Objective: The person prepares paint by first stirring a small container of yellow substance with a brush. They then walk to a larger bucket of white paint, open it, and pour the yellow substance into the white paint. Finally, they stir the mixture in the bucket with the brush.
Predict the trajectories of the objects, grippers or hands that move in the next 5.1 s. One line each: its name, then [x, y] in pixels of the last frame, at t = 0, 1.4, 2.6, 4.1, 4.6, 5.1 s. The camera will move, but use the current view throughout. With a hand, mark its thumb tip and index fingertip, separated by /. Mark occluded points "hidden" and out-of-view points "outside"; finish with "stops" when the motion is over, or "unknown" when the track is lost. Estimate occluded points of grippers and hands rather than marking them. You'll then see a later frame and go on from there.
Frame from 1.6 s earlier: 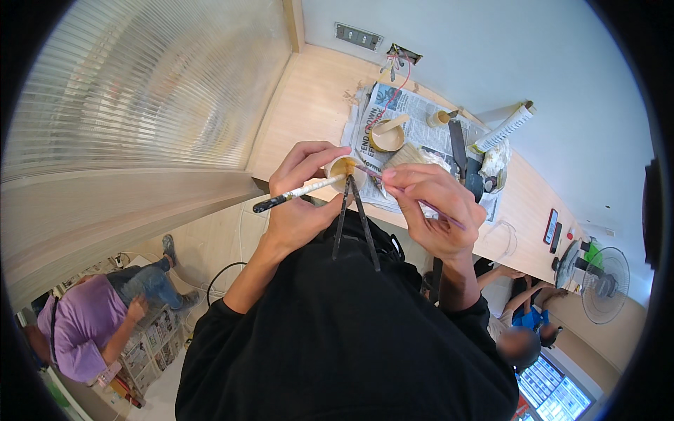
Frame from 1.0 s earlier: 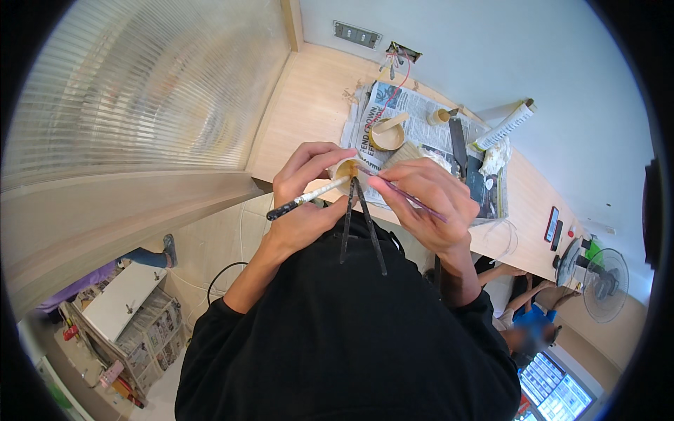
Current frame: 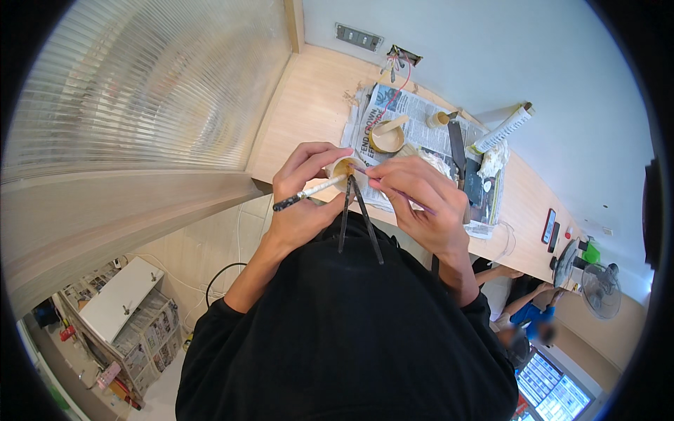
small cup of yellow paint with brushes in it: [347, 173] [307, 131] [261, 220] hidden hidden hidden
thin purple paintbrush: [395, 191] [428, 138] [207, 302] [64, 278] [55, 216] [41, 152]
left hand: [349, 188]/[350, 149] [323, 134]/[313, 120] [238, 315]/[236, 313] [114, 298]/[116, 296] [60, 227]/[61, 226] [71, 242]/[73, 245]
right hand: [380, 181]/[386, 177] [434, 144]/[440, 139] [208, 304]/[206, 305] [64, 279]/[63, 279] [54, 216]/[54, 213] [41, 153]/[41, 150]

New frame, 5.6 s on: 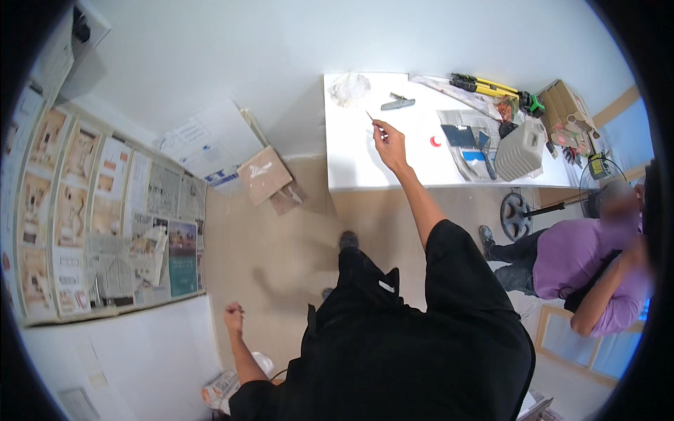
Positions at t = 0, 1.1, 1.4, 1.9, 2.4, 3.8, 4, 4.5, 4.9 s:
thin purple paintbrush: [377, 125] [368, 112] [356, 107] [360, 116] [354, 109] [352, 111] [356, 110] [356, 104] [353, 113]
left hand: [238, 306]/[240, 305] [292, 137]/[294, 136] [313, 120]/[316, 120] [329, 119]/[333, 117] [342, 111]/[338, 116] [344, 104]/[345, 106] stops
right hand: [376, 128]/[374, 122] [367, 113]/[368, 112] [356, 114]/[357, 108] [358, 113]/[359, 117] [353, 110]/[355, 106] [351, 110]/[352, 108] [355, 111]/[356, 109] [356, 106]/[356, 104] [351, 111]/[351, 108]

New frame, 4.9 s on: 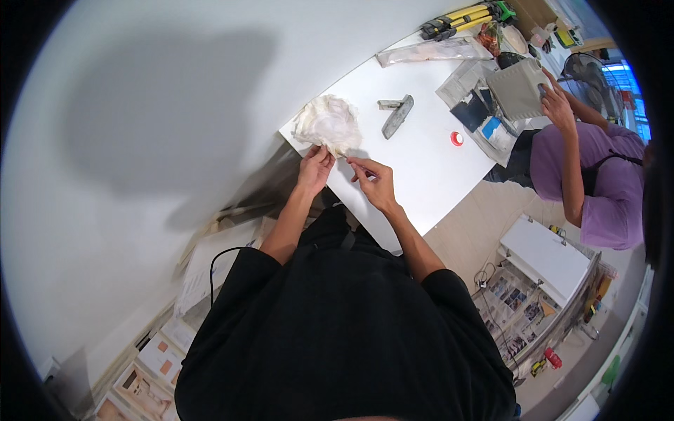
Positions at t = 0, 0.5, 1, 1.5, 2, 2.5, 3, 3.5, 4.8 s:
thin purple paintbrush: [357, 166] [453, 212] [455, 294] [489, 296] [499, 306] [514, 308] [478, 307] [522, 294] [545, 248]
red cap with white insert: [456, 138] [456, 138] [451, 136] [491, 178] [560, 273] [572, 267] [579, 257] [591, 260] [604, 175]
left hand: [321, 146]/[321, 144] [359, 167]/[359, 163] [451, 141]/[443, 125] [486, 181]/[482, 162] [550, 274]/[557, 257] [564, 270]/[567, 260] [572, 255]/[572, 250] [591, 249]/[587, 253] [600, 169]/[598, 173]
right hand: [353, 167]/[348, 161] [452, 213]/[448, 207] [457, 291]/[454, 288] [491, 294]/[488, 292] [500, 305]/[498, 302] [516, 306]/[513, 304] [481, 307]/[477, 308] [524, 294]/[520, 295] [545, 245]/[544, 248]

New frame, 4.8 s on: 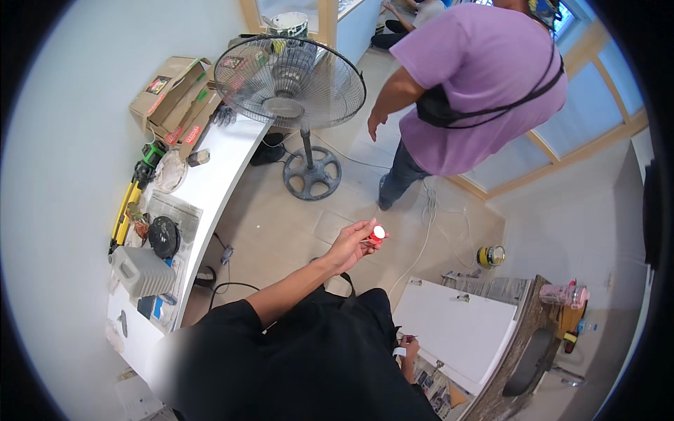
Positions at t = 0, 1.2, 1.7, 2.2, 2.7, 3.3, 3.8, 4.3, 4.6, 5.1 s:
thin purple paintbrush: [406, 339] [465, 212] [460, 185] [455, 160] [449, 138] hidden hidden [499, 20] [427, 41] [378, 69]
red cap with white insert: [377, 234] [449, 126] [440, 87] [438, 81] [438, 97] [365, 173] [346, 178] [288, 118] [273, 107] [281, 92]
left hand: [371, 224]/[381, 229] [438, 128]/[444, 131] [430, 90]/[435, 95] [425, 87]/[427, 88] [424, 107]/[422, 105] [348, 187]/[346, 179] [333, 194]/[332, 186] [302, 130]/[282, 122] [285, 120]/[275, 111] [291, 104]/[284, 100]
right hand: [404, 337]/[405, 339] [465, 210]/[464, 212] [471, 210]/[471, 212] [460, 147]/[461, 149] [449, 142]/[452, 143] [325, 42]/[321, 52] outside [525, 2]/outside [426, 29]/[424, 46] [370, 69]/[369, 71]

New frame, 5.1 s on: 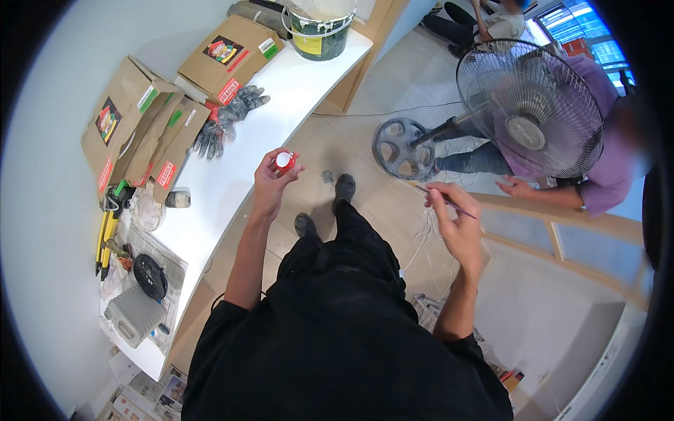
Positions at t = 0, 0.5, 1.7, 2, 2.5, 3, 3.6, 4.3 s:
thin purple paintbrush: [444, 200] [398, 122] [331, 176] hidden hidden hidden [294, 337] [273, 202]
white rag: hidden hidden [107, 339] [107, 339] [106, 335] [96, 387] [289, 371] [288, 241]
red cap with white insert: [284, 161] [256, 149] [246, 148] stops
left hand: [298, 168]/[288, 151] [268, 152]/[251, 146] [181, 375]/[180, 375] [131, 341]/[126, 341] [113, 337]/[114, 338] [94, 397]/[90, 391] [277, 322]/[300, 316] [269, 180]/[287, 201]
right hand: [432, 194]/[429, 191] [392, 121]/[388, 119] [324, 177]/[328, 174] [329, 222]/[336, 216] [306, 274]/[315, 269] [309, 293]/[313, 291] [297, 342]/[294, 341] [311, 237]/[320, 209]

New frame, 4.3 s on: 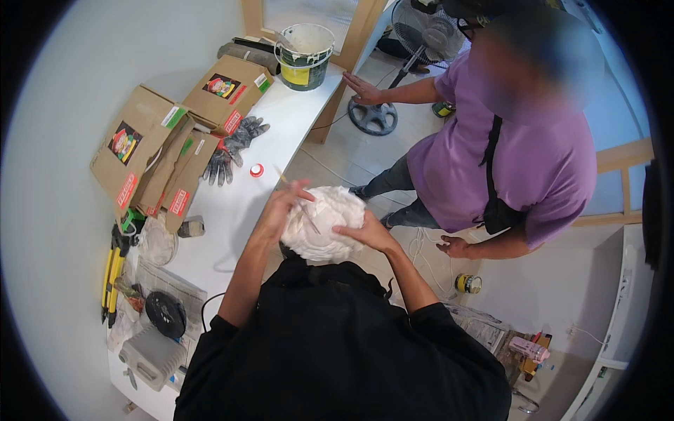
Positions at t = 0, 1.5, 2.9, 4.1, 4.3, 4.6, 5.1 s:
thin purple paintbrush: [298, 202] [297, 112] [286, 117] [276, 201] [281, 225] [280, 239] [257, 307]
white rag: [324, 223] [340, 75] [331, 84] [294, 110] [299, 116] [309, 115] [289, 219]
left hand: [294, 182]/[310, 201] [295, 106]/[311, 122] [275, 109]/[294, 121] [255, 202]/[281, 201] [261, 228]/[283, 222] [262, 243]/[284, 236] [240, 308]/[260, 303]
right hand: [335, 229]/[336, 207] [329, 100]/[332, 80] [334, 110]/[324, 91] [306, 132]/[290, 117] [311, 144]/[296, 126] [324, 132]/[308, 117] [304, 219]/[289, 214]

